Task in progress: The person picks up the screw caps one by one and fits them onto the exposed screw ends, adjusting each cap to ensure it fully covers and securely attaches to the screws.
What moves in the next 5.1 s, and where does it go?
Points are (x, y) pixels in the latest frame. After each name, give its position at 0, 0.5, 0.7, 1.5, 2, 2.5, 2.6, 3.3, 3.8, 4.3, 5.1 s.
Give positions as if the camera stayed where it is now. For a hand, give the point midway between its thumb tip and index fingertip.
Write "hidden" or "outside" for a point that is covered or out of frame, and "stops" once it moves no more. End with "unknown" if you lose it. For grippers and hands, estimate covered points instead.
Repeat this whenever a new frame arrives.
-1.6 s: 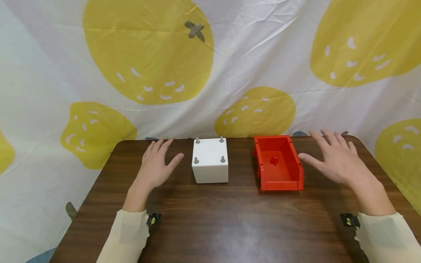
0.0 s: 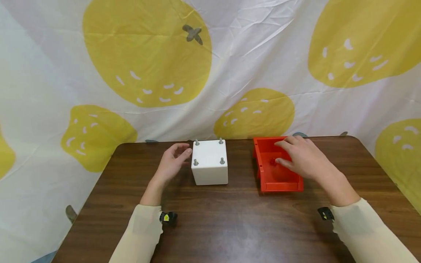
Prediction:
right hand: (275, 152) (266, 153) (263, 152) (262, 158) (262, 157) (263, 158) (263, 158) (263, 157) (262, 158) (260, 156) (258, 145)

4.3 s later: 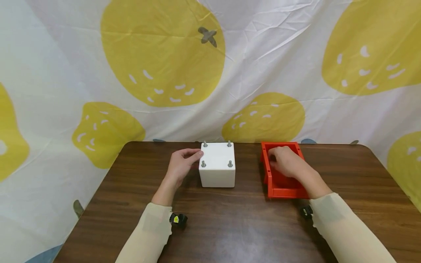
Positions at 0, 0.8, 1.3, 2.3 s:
red screw cap: hidden (268, 147) (260, 147) (237, 153)
right hand: (268, 161) (266, 149) (258, 148) (237, 154)

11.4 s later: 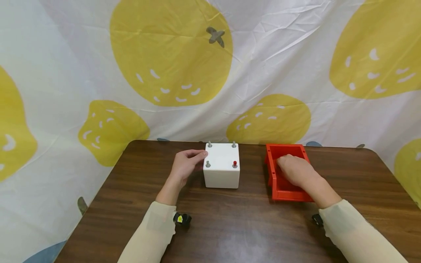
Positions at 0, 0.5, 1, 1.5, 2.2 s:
right hand: (280, 168) (279, 168) (276, 165) (273, 157) (270, 151)

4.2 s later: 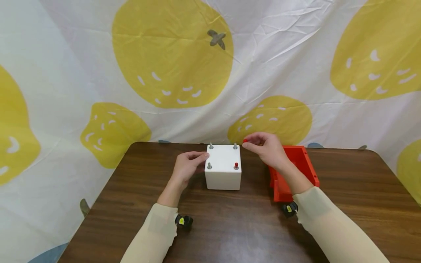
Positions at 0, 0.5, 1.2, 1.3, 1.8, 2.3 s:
red screw cap: (245, 141) (239, 140) (237, 141) (237, 142) stops
right hand: (244, 142) (239, 143) (236, 144) stops

